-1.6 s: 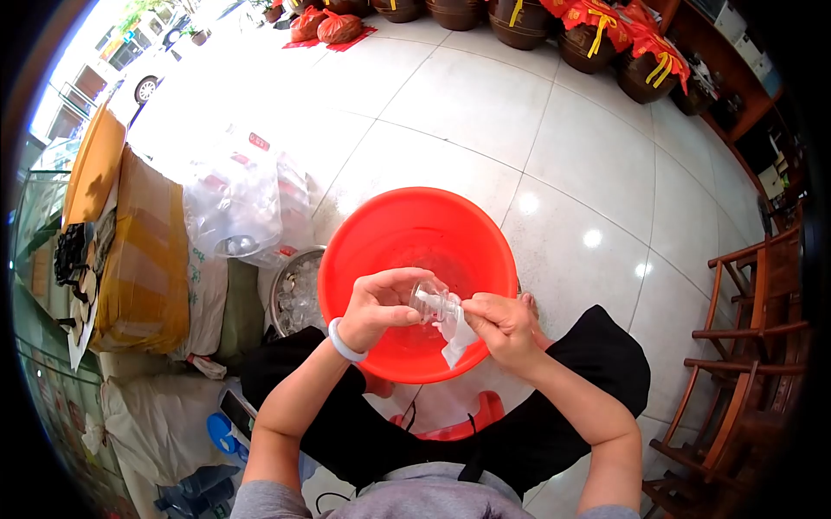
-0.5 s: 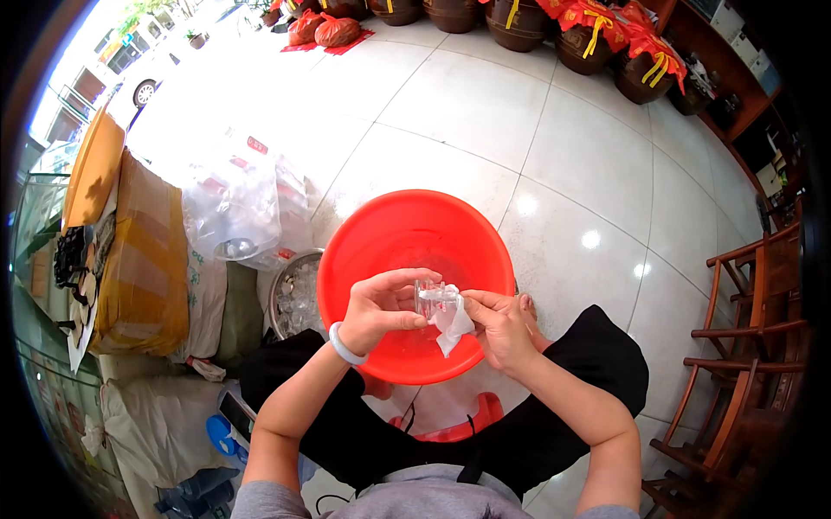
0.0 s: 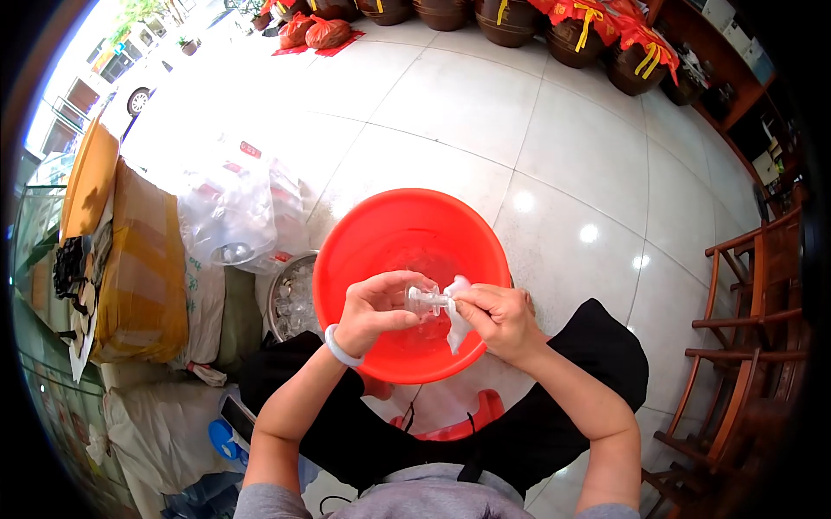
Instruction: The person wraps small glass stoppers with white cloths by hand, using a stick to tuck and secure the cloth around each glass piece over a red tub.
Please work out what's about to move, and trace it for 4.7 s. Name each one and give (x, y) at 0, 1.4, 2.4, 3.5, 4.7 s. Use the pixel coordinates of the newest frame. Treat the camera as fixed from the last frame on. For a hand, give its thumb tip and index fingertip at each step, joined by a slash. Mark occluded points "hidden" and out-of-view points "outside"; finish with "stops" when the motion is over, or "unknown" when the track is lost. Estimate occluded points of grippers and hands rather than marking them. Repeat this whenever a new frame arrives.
left hand: (416, 318)/(422, 276) (424, 313)/(427, 278) (418, 322)/(424, 276) (424, 321)/(425, 277) (411, 297)/(428, 280)
right hand: (461, 304)/(455, 299) (464, 283)/(447, 287) stops

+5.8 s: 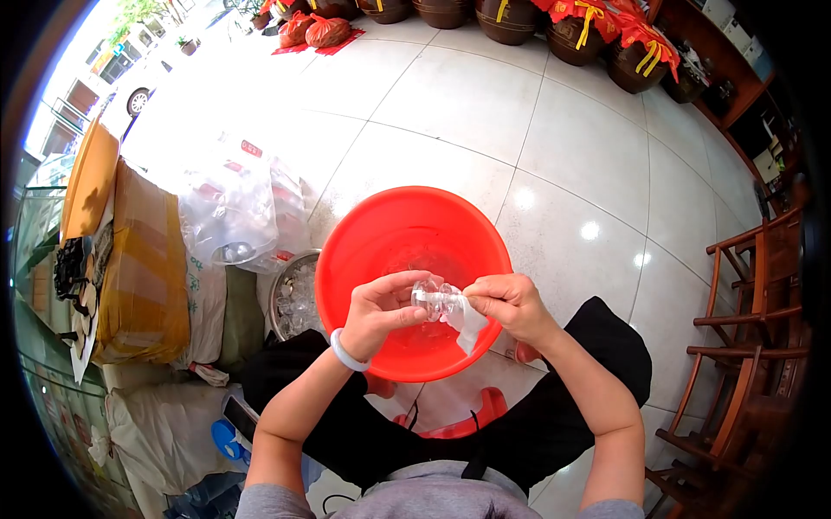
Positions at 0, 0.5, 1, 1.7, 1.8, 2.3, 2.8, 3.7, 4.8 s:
small clear glass piece: (428, 298) (425, 296) (431, 298) (431, 299) (428, 299) (430, 301) (426, 290) (423, 289) (411, 275)
white cloth: (467, 322) (461, 322) (464, 319) (462, 319) (460, 323) (468, 319) (463, 308) (452, 305) (467, 266)
thin stick: (457, 298) hidden hidden hidden hidden hidden (465, 287) hidden (469, 271)
left hand: (424, 314)/(429, 274) (424, 314)/(426, 274) (430, 319)/(431, 276) (431, 322)/(432, 279) (427, 321)/(430, 277) (428, 323)/(431, 276) (423, 313)/(423, 270) (423, 307)/(421, 269) (412, 286)/(405, 268)
right hand: (469, 301)/(460, 303) (468, 296)/(452, 298) (469, 292)/(454, 293) (469, 292)/(453, 292) (468, 297)/(454, 298) (467, 296)/(455, 296) (473, 292)/(467, 287) (458, 286)/(446, 290) (481, 276)/(483, 276)

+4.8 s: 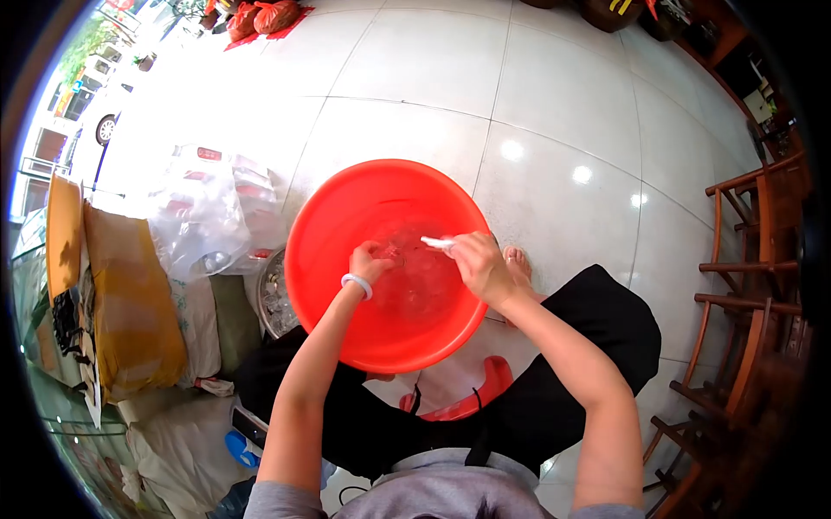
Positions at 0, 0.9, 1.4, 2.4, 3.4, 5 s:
white cloth: (439, 243) (432, 247) (432, 248) hidden (440, 265) (438, 242)
left hand: (391, 265)/(381, 248) (391, 268)/(390, 259) (395, 270)/(387, 260) (394, 269)/(386, 259) (398, 279)/(396, 265) (378, 299)/(379, 287)

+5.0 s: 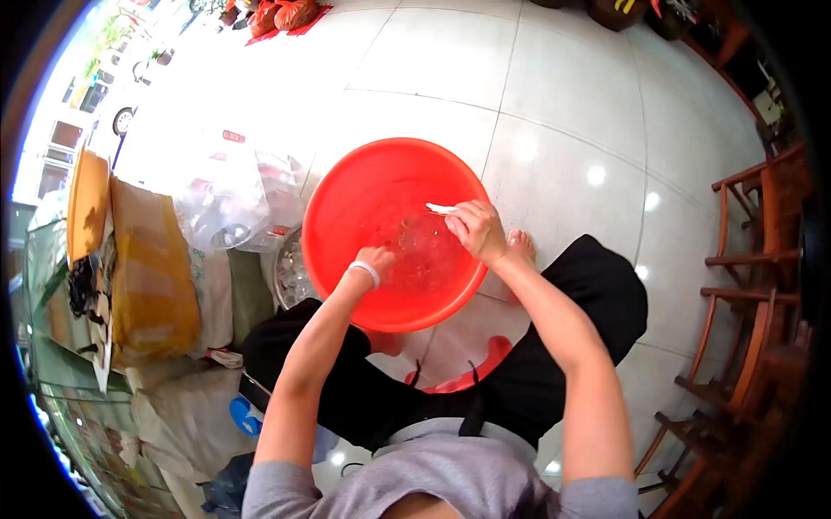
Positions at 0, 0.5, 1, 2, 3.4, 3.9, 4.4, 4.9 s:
small clear glass piece: hidden (389, 249) (358, 246) (349, 240) (376, 251) (372, 250) stops
white cloth: (441, 209) (444, 213) (441, 223) (404, 245) (409, 256) (407, 263) (405, 265) (409, 246)
thin stick: hidden (442, 212) (439, 215) (401, 219) (397, 242) (402, 245) (401, 245) (397, 232)
left hand: (387, 264)/(388, 253) (395, 265)/(393, 237) (368, 272)/(353, 222) (320, 240)/(357, 220) (373, 270)/(373, 225) (373, 274)/(368, 226) (372, 268)/(372, 226) (356, 259)/(374, 229)
right hand: (453, 219)/(455, 218) (452, 217)/(455, 218) (449, 221)/(451, 220) (419, 221)/(416, 219) (409, 244)/(406, 239) (411, 245)/(407, 245) (408, 245)/(405, 246) (411, 233)/(406, 233)

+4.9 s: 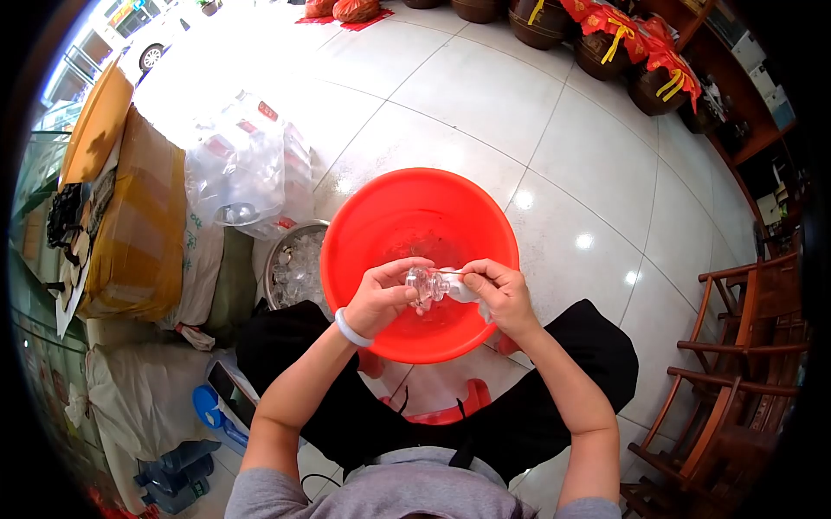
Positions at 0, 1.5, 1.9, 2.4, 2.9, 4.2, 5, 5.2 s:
small clear glass piece: (423, 284) (430, 294) (407, 268) (408, 274) (414, 279) (426, 281) (427, 292) (426, 289)
white cloth: (460, 288) (444, 256) (434, 264) (440, 269) (442, 284) (459, 287) (430, 315) (435, 312)
thin stick: (452, 271) (446, 284) (444, 272) (450, 274) (456, 281) (451, 287) (444, 298) (445, 293)
left hand: (413, 290)/(430, 263) (428, 309)/(436, 270) (380, 260)/(415, 252) (396, 266)/(418, 251) (405, 275)/(420, 258) (420, 300)/(427, 258) (425, 314)/(431, 268) (426, 309)/(433, 267)
right hand: (467, 276)/(459, 275) (453, 285)/(442, 280) (458, 281)/(447, 277) (469, 282)/(461, 277) (475, 288)/(466, 279) (466, 288)/(464, 283) (457, 292)/(445, 293) (453, 296)/(446, 296)

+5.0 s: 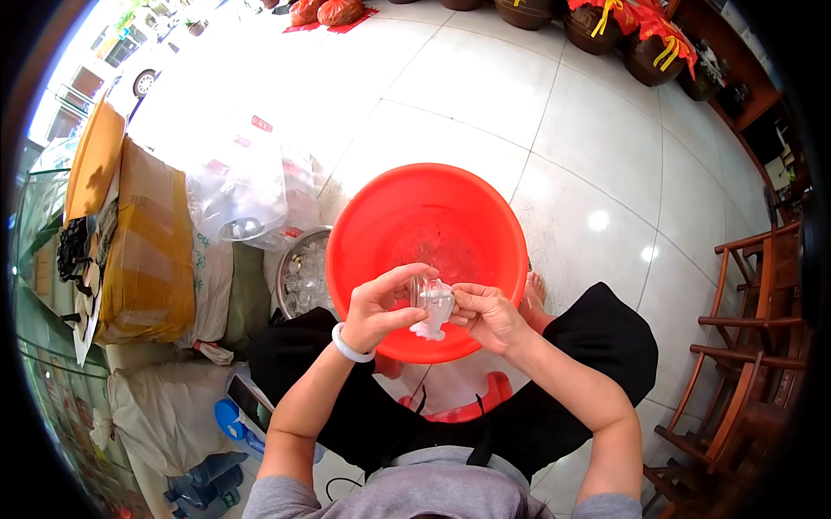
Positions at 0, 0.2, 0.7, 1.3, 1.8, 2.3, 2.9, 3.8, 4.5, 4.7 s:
white cloth: (434, 315) (438, 311) (443, 314) (438, 326) (439, 324) (443, 314) (448, 314) (450, 315) (454, 309) (453, 305)
right hand: (459, 289)/(447, 292) (456, 294)/(448, 295) (459, 300)/(453, 297) (452, 314)/(441, 311) (459, 300)/(444, 299) (458, 299)/(447, 299) (462, 302)/(455, 300) (462, 305)/(453, 301) (465, 299)/(458, 300) (467, 290)/(458, 293)

